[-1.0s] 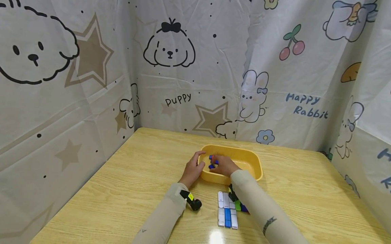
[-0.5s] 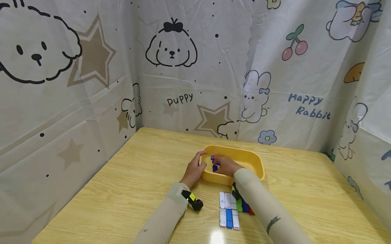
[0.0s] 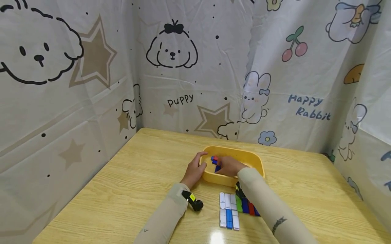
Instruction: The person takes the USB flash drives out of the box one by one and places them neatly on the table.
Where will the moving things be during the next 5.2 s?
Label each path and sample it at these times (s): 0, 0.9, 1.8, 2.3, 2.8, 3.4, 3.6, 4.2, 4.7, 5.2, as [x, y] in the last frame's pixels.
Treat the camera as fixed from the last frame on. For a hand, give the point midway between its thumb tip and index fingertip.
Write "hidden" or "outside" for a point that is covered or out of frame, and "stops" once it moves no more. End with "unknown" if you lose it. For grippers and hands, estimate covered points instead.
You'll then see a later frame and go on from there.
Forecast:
dark blue USB flash drive: [218, 169] [235, 176] [245, 217] [243, 220] stops
right hand: [211, 168] [227, 177] [235, 215] [233, 219] [233, 220] [231, 218] [231, 218] [231, 216] [230, 216] [232, 198]

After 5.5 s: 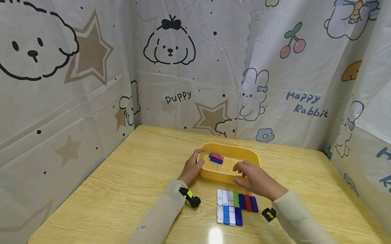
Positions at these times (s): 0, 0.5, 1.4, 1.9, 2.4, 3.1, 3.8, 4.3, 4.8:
long dark blue USB flash drive: [216, 161] [216, 161] [216, 162] [216, 164] [217, 167] [230, 162] [246, 185] [247, 208] [246, 218]
right hand: [228, 176] [217, 161] [208, 161] [210, 164] [211, 166] [225, 164] [238, 184] [239, 207] [239, 217]

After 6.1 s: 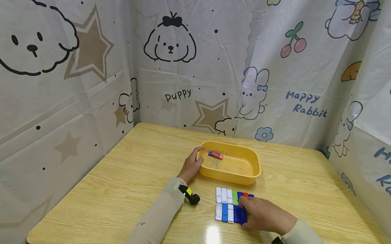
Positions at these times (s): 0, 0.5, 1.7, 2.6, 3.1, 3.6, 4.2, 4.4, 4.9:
red USB flash drive: [218, 155] [218, 155] [218, 155] [216, 156] [216, 159] [218, 162] stops
right hand: [236, 215] [236, 214] [220, 163] [212, 159] [212, 159] [212, 163] stops

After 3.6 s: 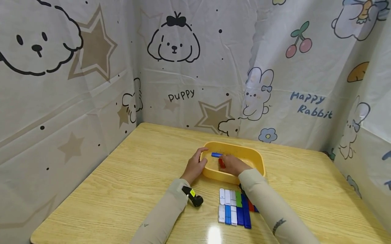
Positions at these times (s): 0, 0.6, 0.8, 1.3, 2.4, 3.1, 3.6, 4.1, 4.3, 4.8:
red USB flash drive: [221, 163] [220, 164] [220, 165] [222, 163] [245, 184] [255, 215] [255, 220] stops
right hand: [215, 164] [215, 165] [215, 165] [216, 165] [238, 185] [245, 212] [246, 216] [245, 216] [245, 216] [243, 215]

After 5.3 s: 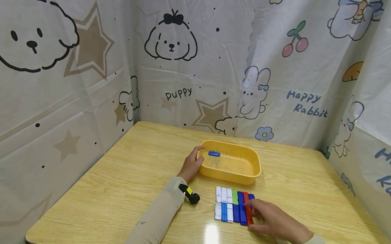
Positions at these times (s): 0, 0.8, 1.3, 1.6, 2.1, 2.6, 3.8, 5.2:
right hand: [238, 212] [239, 184] [224, 159] [217, 154] [210, 153] [211, 153] [209, 157] [211, 162]

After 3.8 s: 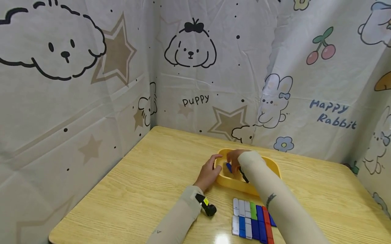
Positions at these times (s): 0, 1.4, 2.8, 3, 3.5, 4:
bright blue USB flash drive: [229, 167] hidden [273, 209] [276, 220] [280, 233] hidden
right hand: [226, 165] [228, 171] [265, 210] [268, 219] [272, 231] unknown

